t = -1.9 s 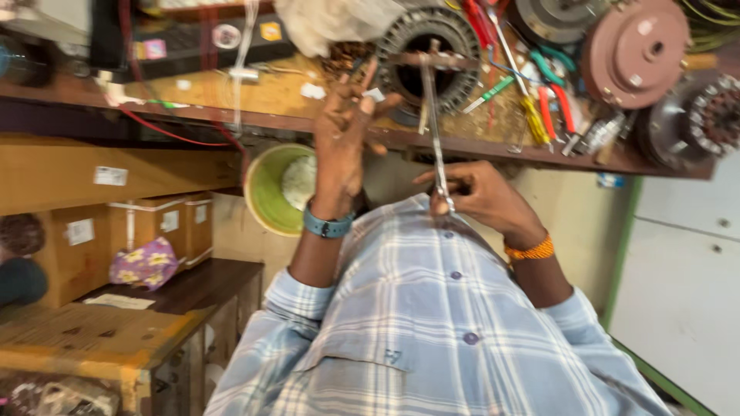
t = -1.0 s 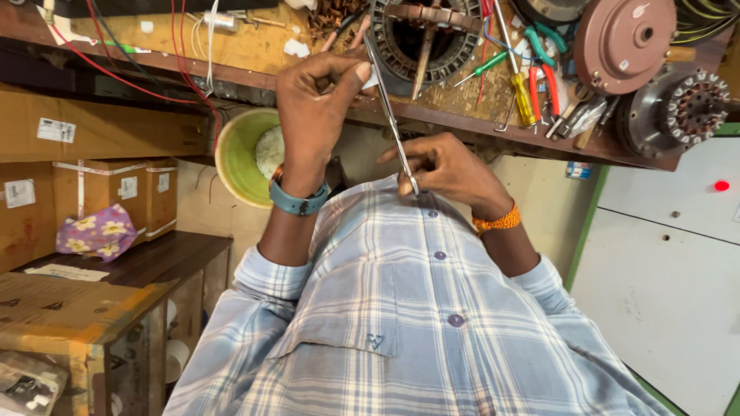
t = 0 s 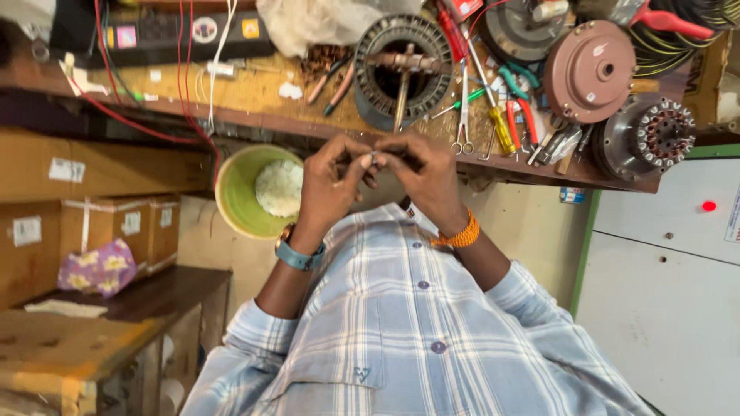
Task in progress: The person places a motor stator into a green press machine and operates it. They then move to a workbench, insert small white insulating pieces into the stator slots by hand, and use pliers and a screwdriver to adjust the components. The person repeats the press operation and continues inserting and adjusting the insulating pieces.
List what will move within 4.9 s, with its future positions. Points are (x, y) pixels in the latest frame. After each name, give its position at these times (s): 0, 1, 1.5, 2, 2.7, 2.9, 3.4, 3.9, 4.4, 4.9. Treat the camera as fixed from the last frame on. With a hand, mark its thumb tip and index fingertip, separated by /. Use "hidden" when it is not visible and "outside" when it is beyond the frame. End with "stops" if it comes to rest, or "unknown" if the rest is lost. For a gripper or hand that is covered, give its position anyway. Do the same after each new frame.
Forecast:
small white insulating piece: (375, 155) (402, 144) (399, 123) (412, 121) (401, 134) (398, 138) (394, 157) (417, 150) (406, 88) (406, 70)
left hand: (370, 155)/(370, 156) (397, 153)/(395, 142) (401, 120)/(398, 111) (398, 127)/(408, 110) (398, 136)/(395, 134) (394, 134)/(386, 137) (396, 171)/(391, 147) (411, 151)/(413, 138) (392, 70)/(400, 42) (400, 69)/(412, 34)
right hand: (381, 158)/(383, 143) (408, 146)/(405, 137) (411, 127)/(409, 121) (417, 125)/(424, 118) (404, 144)/(412, 135) (401, 139)/(402, 135) (402, 158)/(404, 157) (426, 150)/(424, 152) (417, 93)/(418, 89) (415, 77)/(420, 70)

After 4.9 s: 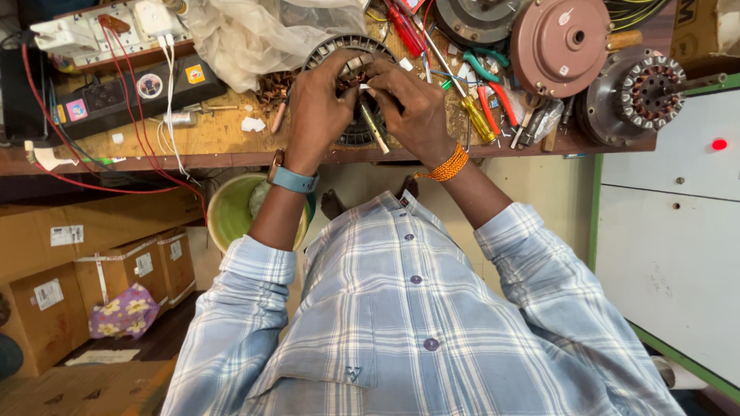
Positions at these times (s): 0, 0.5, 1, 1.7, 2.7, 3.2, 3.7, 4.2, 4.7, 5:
small white insulating piece: (364, 87) (385, 73) (374, 74) hidden (368, 79) (367, 74) (369, 87) (370, 98) (372, 109) (370, 109)
copper-wound motor stator with shaft: (356, 76) (360, 69) (358, 68) (354, 65) (357, 71) (361, 69) (362, 64) (362, 57) (359, 103) (361, 110)
left hand: (360, 84)/(363, 48) (364, 82)/(363, 49) (366, 82)/(369, 44) (363, 80)/(362, 48) (369, 88)/(366, 67) (370, 88)/(369, 63) (375, 86)/(373, 69) (372, 78)/(372, 57) (367, 115)/(363, 79) (365, 119)/(359, 97)
right hand: (375, 90)/(378, 84) (393, 73)/(397, 69) (391, 72)/(384, 63) (380, 66)/(374, 59) (387, 80)/(376, 74) (387, 88)/(370, 74) (394, 81)/(370, 69) (388, 73)/(376, 63) (384, 110)/(369, 70) (384, 112)/(365, 81)

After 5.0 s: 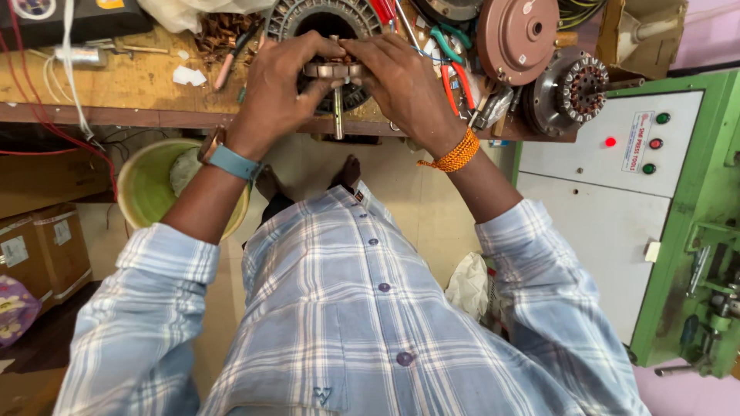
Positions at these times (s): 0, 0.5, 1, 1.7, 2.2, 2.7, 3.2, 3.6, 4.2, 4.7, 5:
copper-wound motor stator with shaft: (335, 70) (332, 59) (336, 62) (335, 68) (333, 73) (334, 71) (331, 72) (338, 55) (338, 73) (336, 85) (335, 78)
left hand: (333, 83)/(330, 57) (338, 79)/(320, 27) (346, 76)/(323, 46) (343, 85)/(325, 47) (336, 85)/(314, 53) (339, 94)/(321, 51) (315, 85)/(326, 53) (338, 73)/(339, 38) (345, 86)/(327, 53) (340, 91)/(325, 66) (346, 84)/(325, 55)
right hand: (358, 78)/(343, 37) (345, 79)/(351, 35) (344, 78)/(354, 45) (341, 84)/(349, 48) (343, 81)/(344, 58) (341, 91)/(349, 41) (347, 86)/(339, 38) (345, 79)/(349, 26) (342, 89)/(350, 53) (341, 90)/(349, 69) (345, 87)/(350, 64)

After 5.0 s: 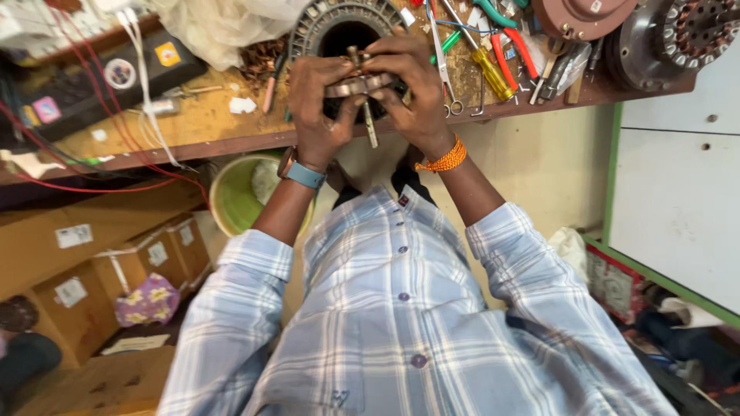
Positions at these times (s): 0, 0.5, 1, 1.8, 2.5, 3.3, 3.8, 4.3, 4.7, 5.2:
small white insulating piece: hidden hidden hidden hidden hidden hidden hidden (439, 126) (529, 168) (467, 126)
copper-wound motor stator with shaft: (360, 84) (364, 80) (361, 76) (367, 83) (372, 81) (382, 87) (385, 84) (378, 70) (355, 60) (352, 39)
left hand: (371, 88)/(347, 63) (365, 96)/(366, 65) (362, 95)/(355, 56) (375, 105)/(354, 68) (383, 96)/(357, 76) (369, 110)/(372, 80) (374, 106)/(378, 77) (372, 88)/(363, 51) (347, 38)/(385, 17) (356, 62)/(327, 28)
right hand: (370, 92)/(373, 66) (451, 104)/(446, 100) (438, 100)/(427, 100) (443, 125)/(436, 127) (439, 136)/(420, 143) (411, 112)/(405, 103) (408, 109)/(407, 94) (442, 139)/(443, 130) (530, 172)/(539, 164) (478, 24)/(481, 14)

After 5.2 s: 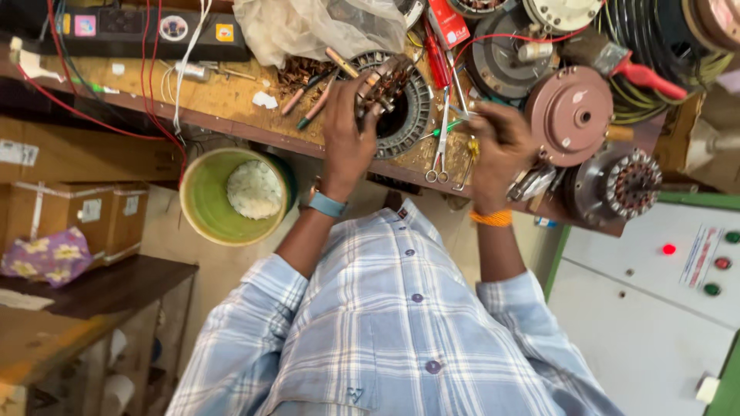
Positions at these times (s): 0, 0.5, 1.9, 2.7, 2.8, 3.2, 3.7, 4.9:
small white insulating piece: (444, 193) (390, 110) (386, 110) (388, 126) (389, 126) hidden hidden hidden
copper-wound motor stator with shaft: (382, 86) (380, 88) (375, 98) (382, 103) (386, 100) (389, 115) (383, 109) (390, 98)
green-handled screwdriver: (449, 128) (449, 128) (449, 128) (449, 128) (449, 128) (451, 131) (453, 134) (478, 66)
left hand: (377, 104)/(366, 69) (381, 104)/(377, 56) (364, 126)/(370, 94) (384, 119)/(380, 100) (385, 115)/(381, 90) (375, 111)/(364, 96) (354, 136)/(316, 102) (395, 111)/(392, 83)
right hand: (477, 117)/(482, 111) (397, 109)/(402, 105) (391, 108)/(395, 102) (387, 122)/(396, 117) (392, 122)/(400, 117) (434, 98)/(428, 82) (458, 139)/(451, 123) (454, 71)/(504, 32)

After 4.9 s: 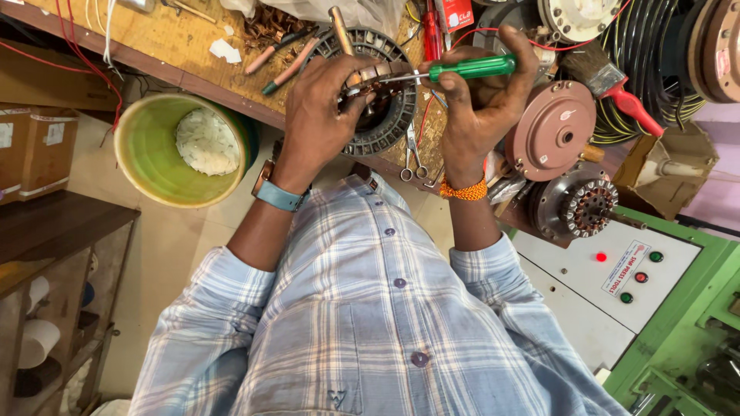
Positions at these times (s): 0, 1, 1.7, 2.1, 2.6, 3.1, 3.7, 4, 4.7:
green-handled screwdriver: (472, 69) (444, 63) (439, 103) (436, 123) (458, 104) (447, 100) (431, 94) stops
small white insulating piece: (418, 78) (418, 78) (418, 78) (418, 78) (418, 78) (416, 103) (414, 137) (407, 155) (408, 164)
left hand: (372, 96)/(373, 65) (372, 96)/(377, 63) (376, 99)/(384, 62) (379, 100)/(388, 64) (347, 97)/(350, 56) (215, 78)/(189, 34) (415, 155)/(419, 129) (411, 153)/(411, 147) (410, 168)/(409, 160)
right hand: (445, 68)/(507, 35) (421, 66)/(450, 44) (420, 96)/(444, 80) (422, 114)/(455, 99) (468, 94)/(482, 79) (399, 89)/(399, 59) (421, 136)/(423, 131) (418, 161)/(425, 154) (416, 168)/(429, 166)

